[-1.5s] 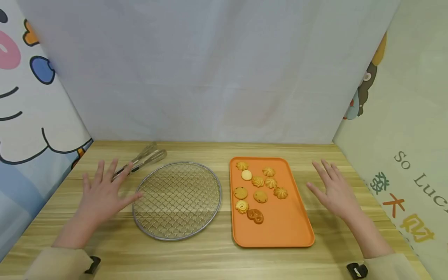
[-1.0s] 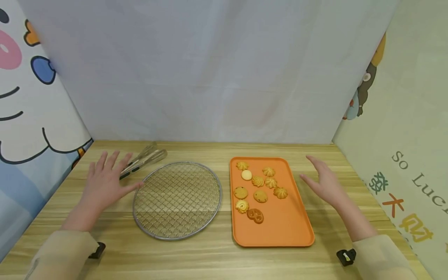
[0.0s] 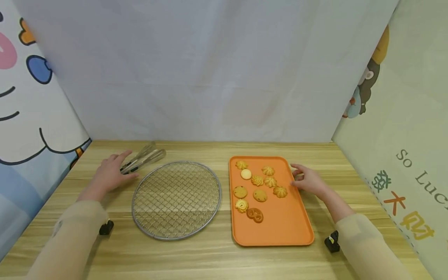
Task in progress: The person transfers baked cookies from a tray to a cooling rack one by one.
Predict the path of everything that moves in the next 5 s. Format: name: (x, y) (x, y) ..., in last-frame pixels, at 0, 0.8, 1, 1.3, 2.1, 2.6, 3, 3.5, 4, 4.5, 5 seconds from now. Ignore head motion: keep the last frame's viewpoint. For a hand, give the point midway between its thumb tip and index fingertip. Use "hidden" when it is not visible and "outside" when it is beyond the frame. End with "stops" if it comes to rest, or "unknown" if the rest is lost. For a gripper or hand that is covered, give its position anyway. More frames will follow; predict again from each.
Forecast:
metal tongs: (133, 163) (134, 163) (134, 163) (134, 163) (131, 161) (131, 159) (132, 158) (144, 159) (164, 165) (191, 178) (209, 190)
left hand: (139, 160) (140, 163) (140, 163) (140, 162) (140, 158) (141, 153) (142, 152) (156, 154) (176, 160) (200, 177) (215, 190)

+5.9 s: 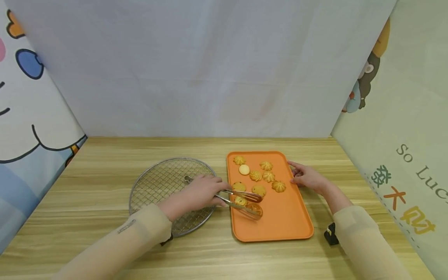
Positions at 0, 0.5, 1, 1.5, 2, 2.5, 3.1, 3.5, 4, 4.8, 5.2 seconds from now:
metal tongs: (223, 194) (225, 192) (227, 193) (226, 194) (227, 194) (222, 188) (211, 181) (197, 173) (179, 170) (161, 172) (163, 175)
brown pretzel-shaped cookie: (255, 209) (255, 209) (256, 209) (256, 208) (256, 208) (256, 202) (250, 188) (239, 177) (220, 168) (200, 168) (198, 173)
left hand: (227, 194) (228, 194) (229, 195) (229, 195) (229, 195) (225, 189) (216, 181) (204, 175) (187, 170) (170, 170) (171, 173)

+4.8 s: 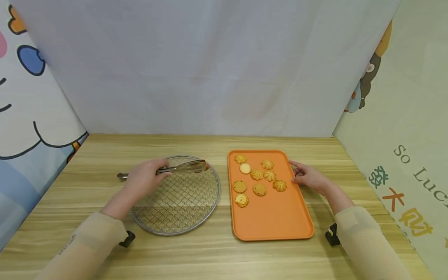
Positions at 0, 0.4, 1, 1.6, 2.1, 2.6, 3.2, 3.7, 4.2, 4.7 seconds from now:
metal tongs: (163, 170) (164, 173) (165, 173) (162, 171) (163, 171) (166, 169) (178, 170) (194, 181) (204, 190) (208, 190)
left hand: (172, 169) (172, 171) (172, 172) (170, 168) (171, 167) (176, 164) (187, 167) (201, 179) (209, 189) (213, 189)

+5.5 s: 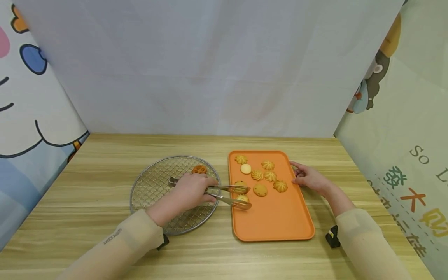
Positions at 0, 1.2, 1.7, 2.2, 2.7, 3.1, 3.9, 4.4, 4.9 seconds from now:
metal tongs: (211, 191) (207, 187) (196, 181) (183, 179) (172, 182) (170, 185) (171, 184) (168, 183) (170, 180)
yellow swirl cookie: (242, 201) (242, 196) (236, 186) (224, 180) (213, 181) (209, 184) stops
left hand: (215, 190) (213, 186) (205, 181) (193, 179) (183, 181) (180, 184) (181, 182) (179, 181) (180, 177)

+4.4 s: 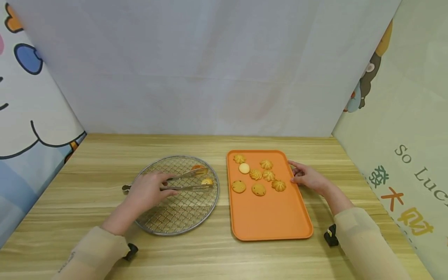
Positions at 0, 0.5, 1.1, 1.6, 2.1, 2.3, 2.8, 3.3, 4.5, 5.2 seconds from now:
metal tongs: (167, 184) (169, 180) (177, 171) (189, 170) (204, 172) (206, 174) (207, 175) (209, 175) stops
left hand: (177, 181) (179, 177) (185, 169) (198, 168) (210, 172) (212, 174) (213, 175) stops

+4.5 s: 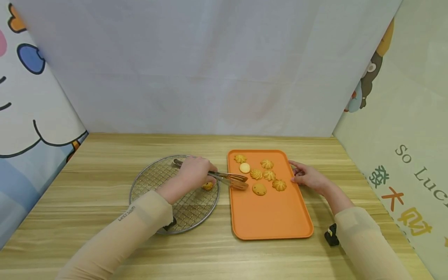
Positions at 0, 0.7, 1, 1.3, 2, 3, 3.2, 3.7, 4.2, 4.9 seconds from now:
metal tongs: (211, 173) (211, 172) (210, 171) (209, 170) (194, 163) (159, 163) (154, 163) (146, 165) stops
round chocolate chip cookie: (239, 184) (240, 180) (240, 178) (240, 174) (230, 164) (197, 156) (191, 156) (181, 158) (179, 159) (178, 163)
left hand: (216, 175) (216, 173) (215, 172) (214, 170) (202, 164) (170, 161) (165, 161) (158, 163) stops

